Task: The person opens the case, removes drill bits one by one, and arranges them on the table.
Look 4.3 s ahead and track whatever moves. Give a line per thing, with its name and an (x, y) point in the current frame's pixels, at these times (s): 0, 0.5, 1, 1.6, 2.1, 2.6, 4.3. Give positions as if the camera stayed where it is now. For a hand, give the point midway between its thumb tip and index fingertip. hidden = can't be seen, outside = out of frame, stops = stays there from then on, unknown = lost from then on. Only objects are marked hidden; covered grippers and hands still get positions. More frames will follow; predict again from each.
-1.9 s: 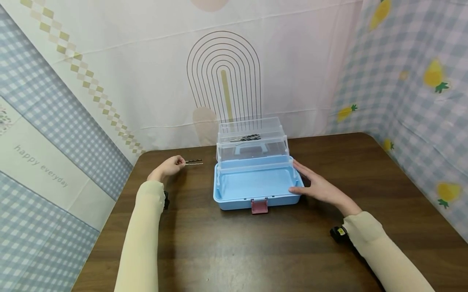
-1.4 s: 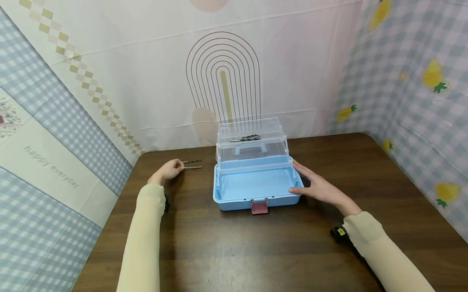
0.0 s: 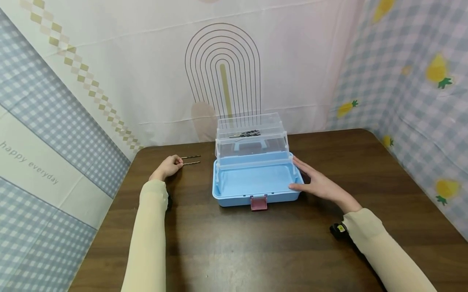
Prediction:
left hand: (184, 164) (183, 162) (185, 143) (207, 126) (224, 124) (232, 130) (235, 136)

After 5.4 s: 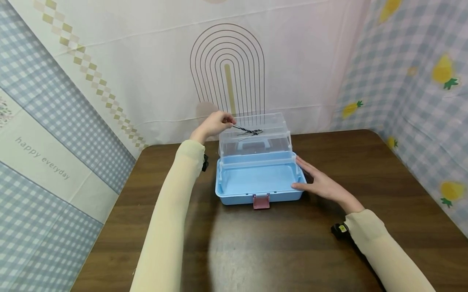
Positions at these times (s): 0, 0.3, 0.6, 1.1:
thick black and silver drill bit: (245, 130) (241, 128) (237, 124) (222, 117)
left hand: (235, 124) (233, 120) (229, 115) (212, 109)

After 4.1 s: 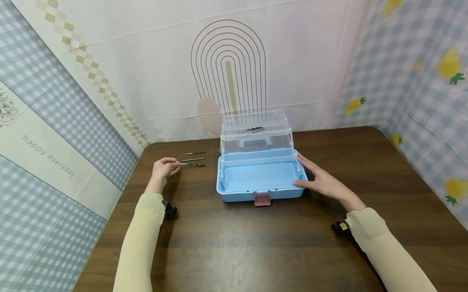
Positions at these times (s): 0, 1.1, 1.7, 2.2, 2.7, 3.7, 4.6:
thick black and silver drill bit: (192, 165) (194, 177) (194, 169) stops
left hand: (180, 162) (187, 176) (186, 170) (186, 168) (186, 167) (185, 161) unknown

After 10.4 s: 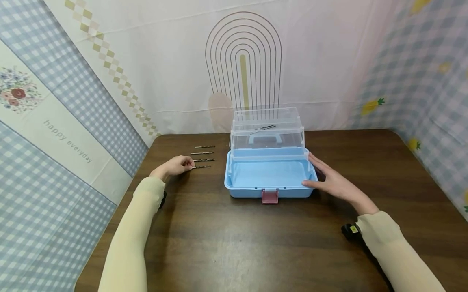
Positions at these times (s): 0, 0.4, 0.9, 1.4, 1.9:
left hand: (194, 167) (195, 167) (195, 167) (201, 138) unknown

